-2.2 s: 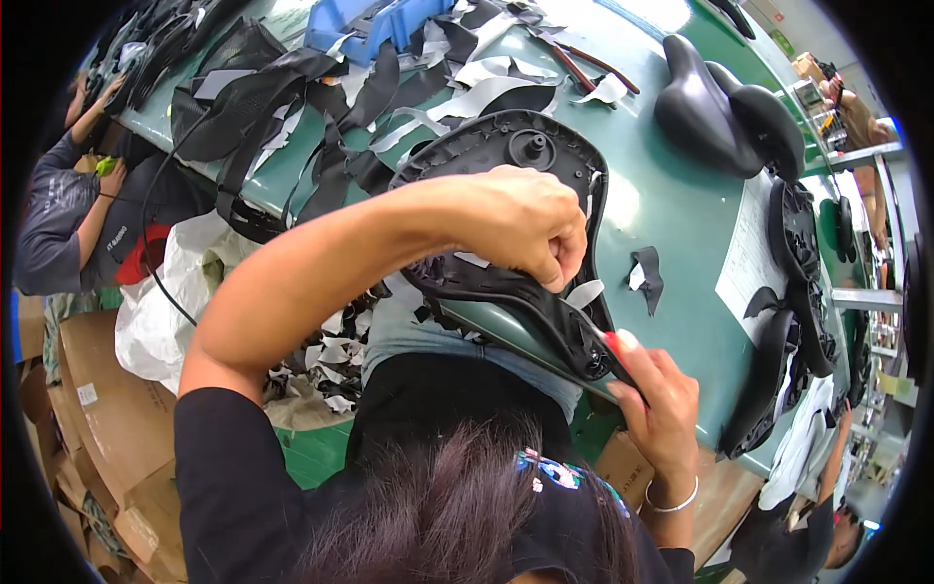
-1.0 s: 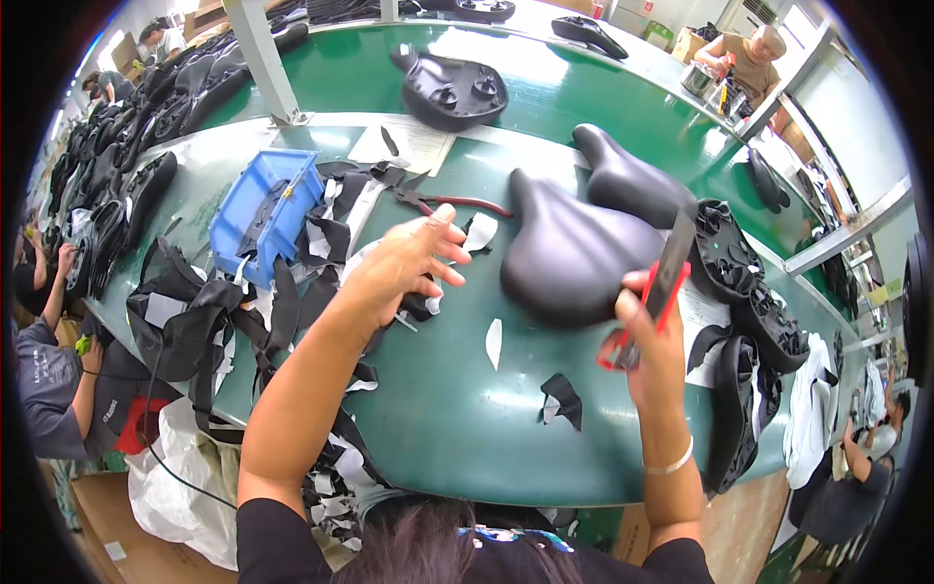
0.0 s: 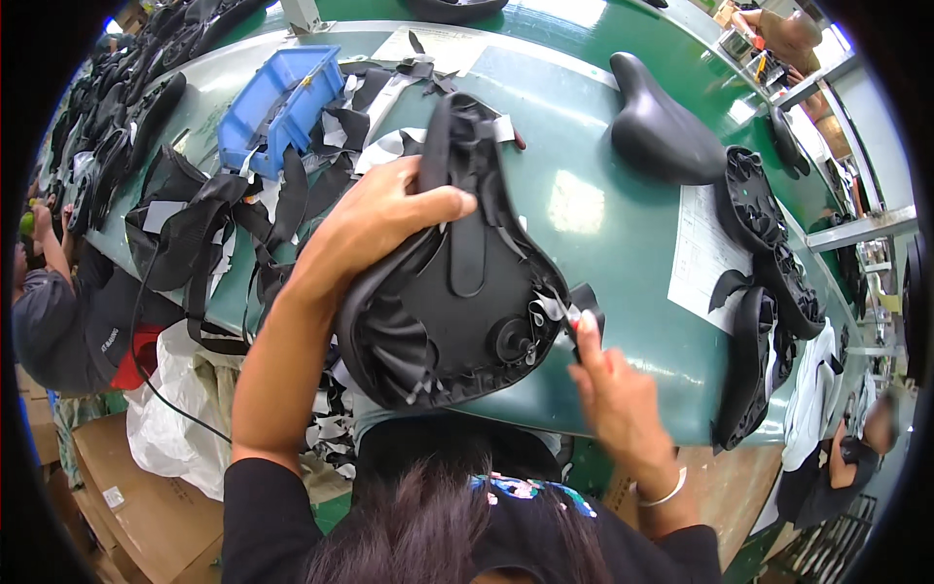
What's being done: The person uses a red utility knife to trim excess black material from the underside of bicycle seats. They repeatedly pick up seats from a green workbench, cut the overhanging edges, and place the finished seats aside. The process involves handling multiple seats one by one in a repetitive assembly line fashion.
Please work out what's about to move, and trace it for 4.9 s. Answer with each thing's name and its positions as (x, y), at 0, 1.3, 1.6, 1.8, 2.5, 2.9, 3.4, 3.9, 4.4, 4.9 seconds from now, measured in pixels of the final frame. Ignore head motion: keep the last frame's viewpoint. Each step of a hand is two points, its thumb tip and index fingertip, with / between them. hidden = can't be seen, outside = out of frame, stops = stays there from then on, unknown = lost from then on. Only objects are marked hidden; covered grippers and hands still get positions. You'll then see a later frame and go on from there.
red utility knife: (575, 336) (553, 317) (566, 374) (567, 313) (563, 292) (567, 271) (583, 341) (597, 381) (606, 391) (558, 401)
black bicycle seat: (452, 285) (445, 351) (453, 346) (451, 316) (458, 274) (455, 273) (485, 368) (485, 366) (473, 370) (472, 378)
black and grey trim strip: hidden (502, 302) (402, 273) hidden hidden hidden (254, 261) (460, 180) (519, 365) (495, 323)
left hand: (465, 201)/(456, 198) (491, 298)/(459, 315) (414, 235)/(407, 260) (507, 285)/(475, 253) (490, 267)/(472, 252) (446, 186)/(431, 206) (152, 156)/(183, 169) (433, 113)/(433, 145) (503, 398)/(508, 286) (485, 280)/(495, 298)
right hand: (575, 373)/(582, 314) (577, 358)/(556, 297) (572, 410)/(575, 354) (582, 351)/(575, 291) (584, 320)/(573, 264) (595, 298)/(574, 252) (618, 379)/(593, 319) (616, 420)/(613, 362) (595, 417)/(620, 364) (573, 449)/(576, 387)

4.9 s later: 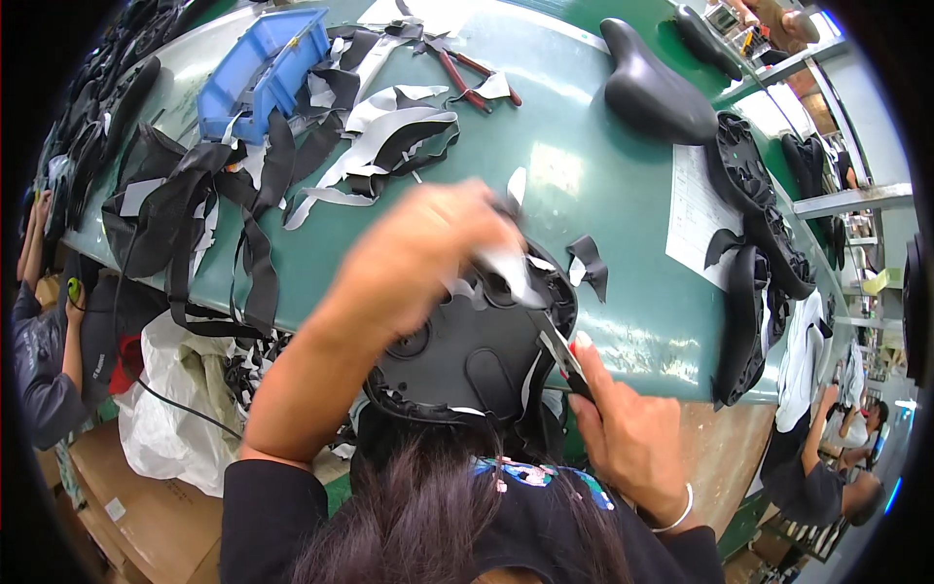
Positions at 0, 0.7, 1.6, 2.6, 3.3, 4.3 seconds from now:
red utility knife: (566, 358) (760, 157) (675, 30) (610, 247) (577, 218) (590, 305)
black bicycle seat: (467, 343) (457, 143) outside outside outside hidden
black bicycle seat: hidden (742, 23) (670, 3) (479, 199) (455, 261) (507, 220)
left hand: (495, 228)/(504, 247) (453, 32)/(478, 65) (563, 149)/(560, 147) (444, 110)/(452, 134) (379, 235)/(370, 212) (477, 106)/(486, 121)
right hand: (584, 407)/(586, 342) (736, 147)/(752, 135) (678, 18)/(688, 29) (621, 276)/(629, 216) (570, 252)/(608, 187) (600, 339)/(604, 280)

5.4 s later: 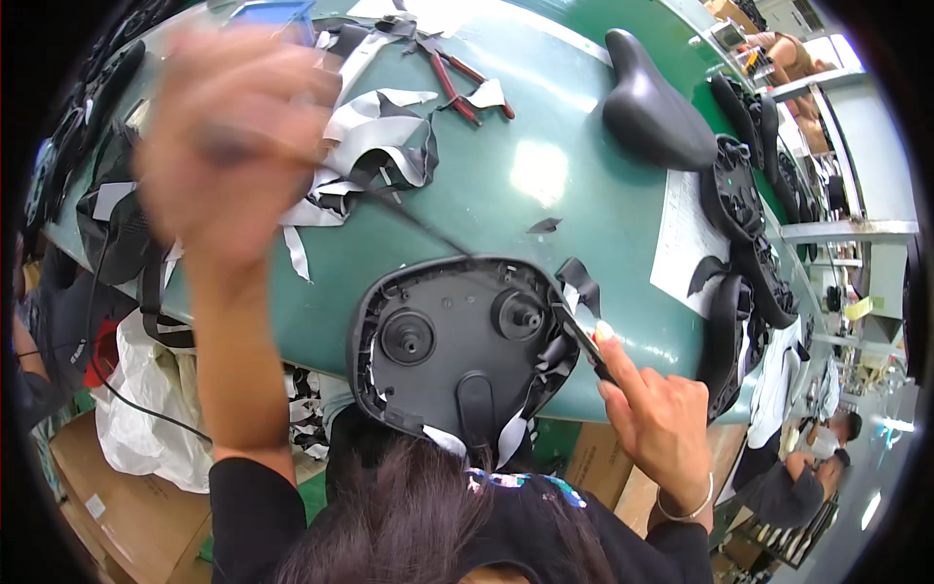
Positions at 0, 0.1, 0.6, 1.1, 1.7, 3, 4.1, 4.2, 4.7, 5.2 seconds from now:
red utility knife: (588, 347) (586, 338) (608, 359) (601, 331) (601, 342) (632, 299) (576, 407) (615, 398) (629, 386) (596, 414)
black bicycle seat: (460, 355) (460, 356) (506, 366) (460, 348) (463, 357) (450, 336) (455, 306) (454, 297) (446, 284) (478, 312)
black and grey trim strip: (336, 178) (498, 242) (370, 103) (540, 211) stops
left hand: (278, 126)/(261, 194) (444, 232)/(436, 224) (396, 65)/(407, 47) (457, 265)/(470, 240) (456, 271)/(469, 248) (519, 282)/(492, 277) (187, 63)/(210, 67) (263, 71)/(262, 76) (558, 358)/(530, 348) (346, 183)/(414, 251)
right hand: (613, 391)/(605, 334) (614, 383)/(605, 324) (623, 406)/(627, 350) (624, 367)/(610, 314) (617, 385)/(587, 329) (627, 323)/(634, 258) (581, 435)/(593, 391) (603, 417)/(627, 368) (615, 402)/(642, 358) (591, 426)/(614, 378)

